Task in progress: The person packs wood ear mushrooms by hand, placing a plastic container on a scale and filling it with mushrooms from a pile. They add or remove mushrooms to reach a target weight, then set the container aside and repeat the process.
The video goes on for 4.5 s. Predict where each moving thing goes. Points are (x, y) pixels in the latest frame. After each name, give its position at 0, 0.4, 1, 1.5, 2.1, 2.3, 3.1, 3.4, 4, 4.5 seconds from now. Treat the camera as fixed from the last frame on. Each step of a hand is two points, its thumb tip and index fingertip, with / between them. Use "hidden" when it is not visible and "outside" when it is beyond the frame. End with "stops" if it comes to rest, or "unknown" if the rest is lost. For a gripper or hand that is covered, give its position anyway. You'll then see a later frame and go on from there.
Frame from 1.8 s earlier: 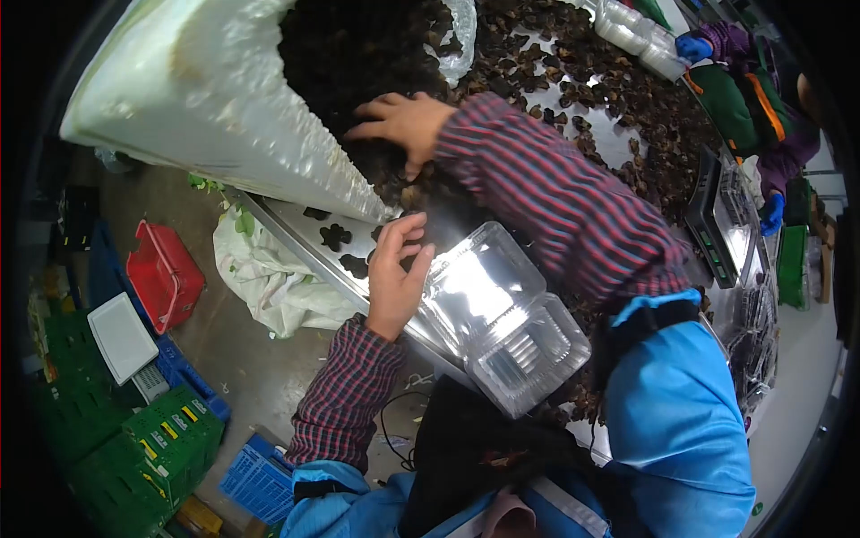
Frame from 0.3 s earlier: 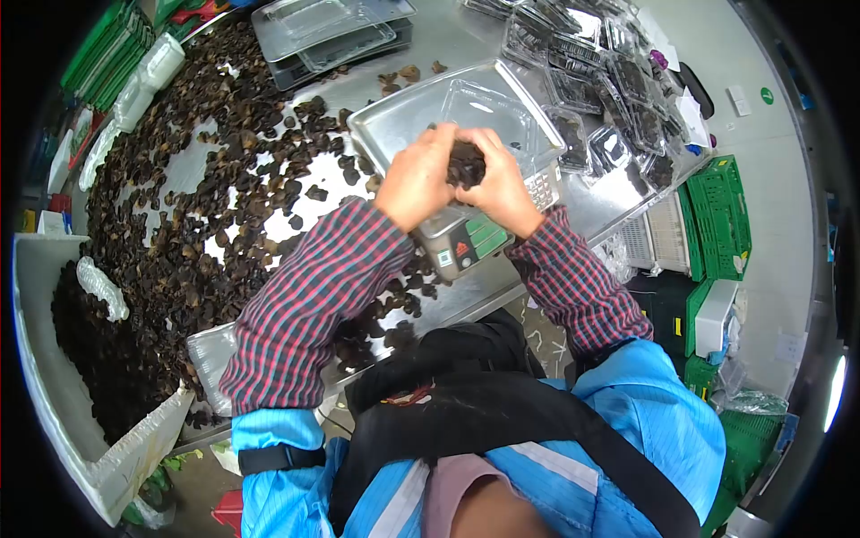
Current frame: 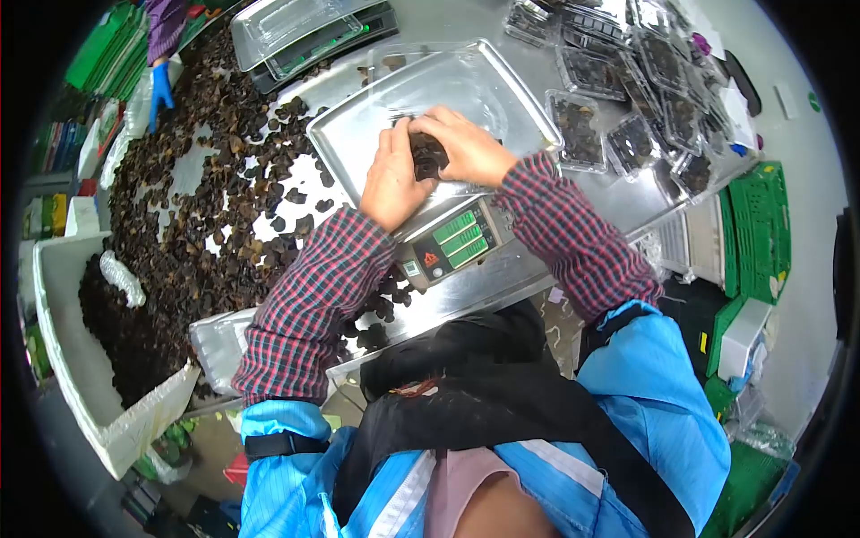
clear plastic clamshell container: (433, 110) (433, 110) (433, 110) (433, 110) (433, 110) (433, 110) (433, 110) (432, 122) (434, 149) (433, 152)
left hand: (432, 181)/(411, 119) (423, 185)/(400, 113) (332, 252)/(319, 224) (322, 249)/(316, 225) (374, 86)/(384, 65) (409, 83)/(410, 73) (284, 226)/(277, 220) (350, 177)/(343, 158) (389, 200)/(377, 181) (382, 197)/(378, 184)
right hand: (430, 167)/(410, 128) (466, 177)/(439, 105) (522, 204)/(525, 168) (534, 185)/(536, 156) (495, 147)/(496, 138) (509, 130)/(511, 123) (490, 121)/(487, 107) (470, 78)/(481, 65) (499, 184)/(486, 135) (417, 102)/(400, 104)

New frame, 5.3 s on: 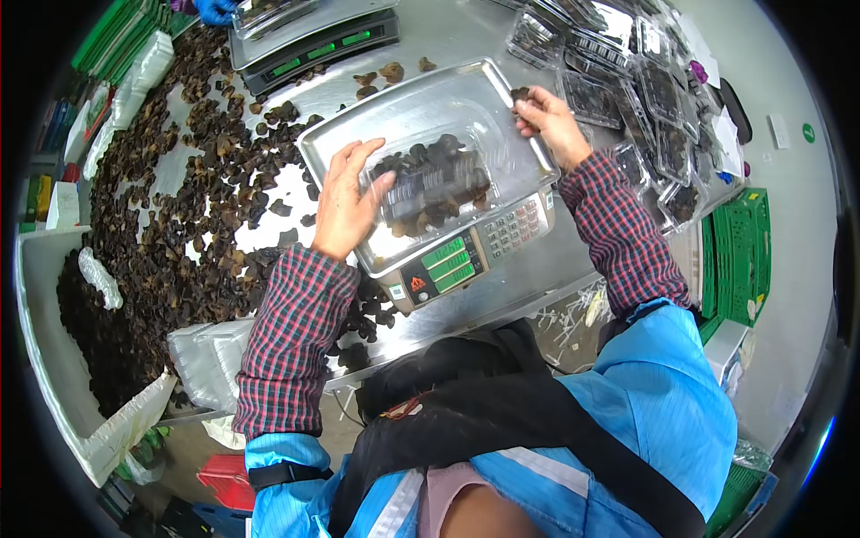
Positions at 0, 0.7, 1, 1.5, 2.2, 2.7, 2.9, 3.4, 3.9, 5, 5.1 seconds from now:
clear plastic clamshell container: (430, 184) (333, 180) (256, 209) (267, 200) (370, 169) (420, 177) (407, 175) (535, 104) (575, 38) hidden hidden
handful of wood ear mushrooms: (430, 184) (362, 215) (290, 237) (297, 231) (386, 188) (420, 170) (406, 171) (530, 105) (568, 36) hidden hidden
small pinch of wood ear mushroom: (520, 95) (496, 143) (569, 139) (564, 160) (496, 138) hidden hidden hidden hidden hidden hidden
left hand: (383, 178)/(377, 143) (279, 189)/(291, 196) (209, 233)/(221, 235) (219, 226)/(231, 227) (314, 154)/(321, 150) (380, 260)/(392, 223) (373, 247)/(350, 197) (481, 171)/(461, 128) (359, 223)/(357, 209) (209, 410)/(199, 405) (203, 416)/(191, 415)
right hand: (515, 105)/(511, 96) (494, 151)/(495, 124) (543, 141)/(548, 116) (542, 164)/(544, 138) (475, 148)/(479, 122) (496, 174)/(485, 149) (480, 187)/(468, 159) (597, 124)/(588, 110) (586, 52)/(579, 42) (229, 404)/(227, 399) (182, 386)/(179, 384)

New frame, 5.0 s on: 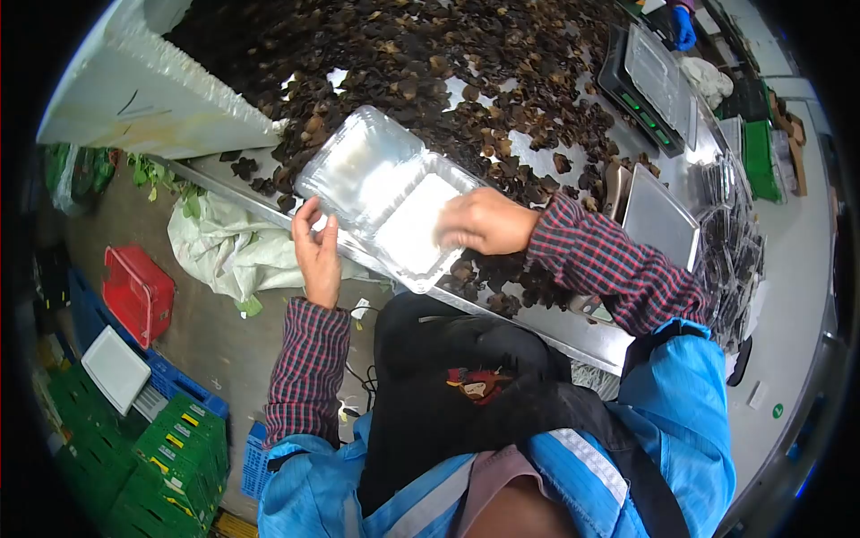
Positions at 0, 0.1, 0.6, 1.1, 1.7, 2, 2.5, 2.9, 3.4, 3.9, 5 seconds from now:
clear plastic clamshell container: (390, 199) (404, 196) (651, 231) (660, 231) stops
handful of wood ear mushrooms: hidden hidden hidden (418, 92) (436, 87) (608, 135) (666, 255) stops
left hand: (334, 218)/(316, 199) (324, 216)/(299, 197) (364, 140)/(359, 116) (395, 108)/(362, 50) (432, 107)/(443, 64) (596, 145)/(625, 113) (652, 263)/(677, 236) (654, 263)/(684, 228) (602, 238)/(607, 216) (603, 245)/(606, 225) (576, 236)/(577, 219)
right hand: (447, 248)/(441, 240) (494, 188)/(487, 180) (653, 272)/(657, 267) (465, 129)/(468, 76) (433, 107)/(445, 68) (598, 153)/(623, 123) (658, 266)/(683, 241) (676, 294)/(705, 266) (684, 307)/(693, 294) (671, 263)/(676, 249) (709, 291)/(712, 278)

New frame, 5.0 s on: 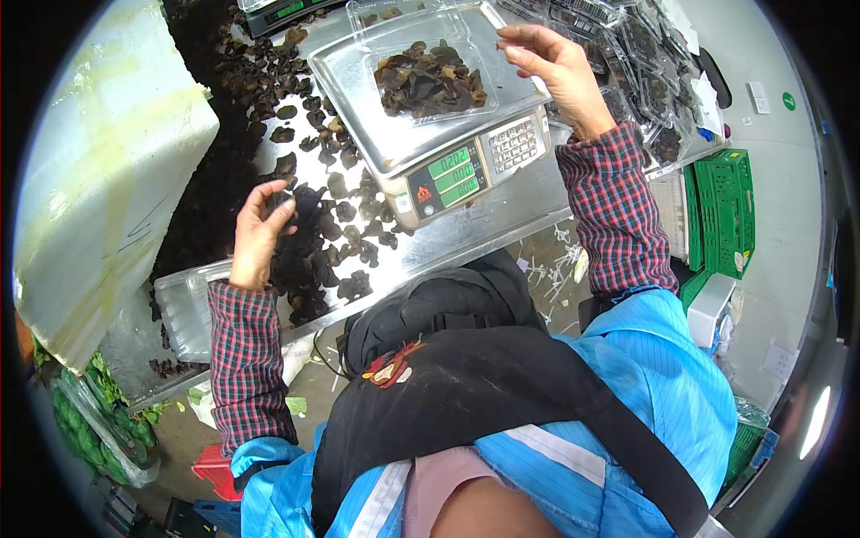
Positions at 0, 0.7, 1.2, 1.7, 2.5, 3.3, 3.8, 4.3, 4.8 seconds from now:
clear plastic clamshell container: (423, 58) (423, 58) (423, 58) (423, 58) (423, 58) (412, 70) (432, 90) (560, 39) outside
handful of wood ear mushrooms: (429, 81) (429, 81) (429, 81) (429, 81) (429, 81) (429, 81) (432, 87) (561, 36) outside
dark wood ear mushroom piece: hidden hidden (424, 78) (335, 98) (301, 218) hidden hidden hidden hidden
left hand: (293, 204)/(287, 186) (333, 189)/(324, 167) (335, 196)/(327, 174) (274, 141)/(325, 122) (303, 197)/(303, 183) (387, 129)/(379, 94) (381, 138)/(368, 121) (467, 84)/(462, 78) (323, 130)/(318, 128)
right hand: (508, 51)/(499, 33) (443, 69)/(430, 54) (438, 78)/(418, 69) (346, 94)/(332, 86) (487, 48)/(476, 29) (459, 27)/(458, 10) (495, 106)/(484, 66) (611, 63)/(600, 54) outside

